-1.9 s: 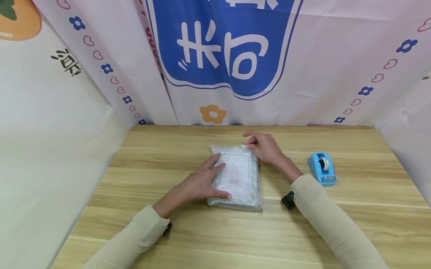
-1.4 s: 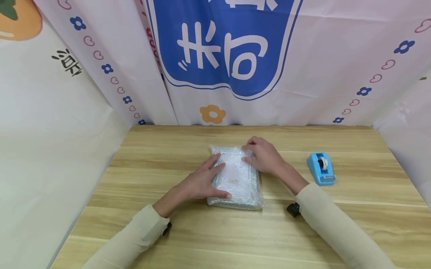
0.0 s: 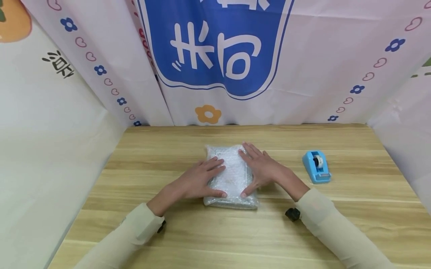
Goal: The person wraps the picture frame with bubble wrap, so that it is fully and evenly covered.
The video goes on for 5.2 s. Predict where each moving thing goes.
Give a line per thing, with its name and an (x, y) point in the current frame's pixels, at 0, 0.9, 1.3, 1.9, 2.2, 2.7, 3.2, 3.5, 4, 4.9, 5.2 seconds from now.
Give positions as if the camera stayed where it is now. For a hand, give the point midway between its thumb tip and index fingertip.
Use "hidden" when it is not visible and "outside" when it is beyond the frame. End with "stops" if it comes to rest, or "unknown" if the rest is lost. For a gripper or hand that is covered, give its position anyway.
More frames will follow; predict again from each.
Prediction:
right hand: (234, 171) (232, 171) (233, 170) (231, 168) (236, 165) (286, 154) (319, 160) (322, 163) (318, 161) (316, 162) (317, 165)

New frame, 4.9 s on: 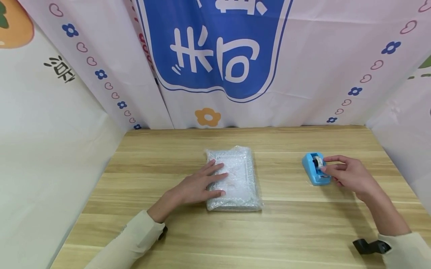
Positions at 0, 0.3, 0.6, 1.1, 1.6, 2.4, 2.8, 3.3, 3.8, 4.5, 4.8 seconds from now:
strip of clear tape: hidden hidden (328, 176) (328, 183) (330, 188) (326, 192) (314, 182) (297, 178) (285, 176) (257, 173) (247, 176)
right hand: (315, 163) (317, 166) (321, 177) (321, 186) (321, 188) (318, 190) (308, 180) (291, 176) (280, 174) (251, 174) (241, 176)

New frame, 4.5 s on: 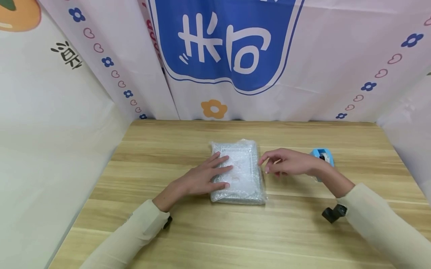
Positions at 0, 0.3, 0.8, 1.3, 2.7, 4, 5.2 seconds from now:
strip of clear tape: (263, 168) (252, 171) (239, 175) (234, 175) stops
right hand: (257, 168) (246, 171) (234, 175) (229, 176) stops

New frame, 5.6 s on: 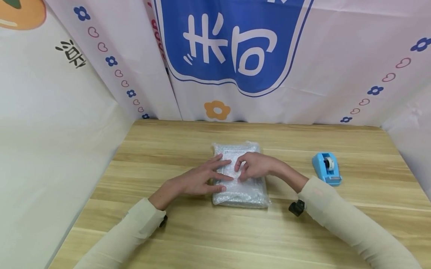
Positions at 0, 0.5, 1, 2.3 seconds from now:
right hand: (232, 177) (234, 175) (238, 173) (242, 166)

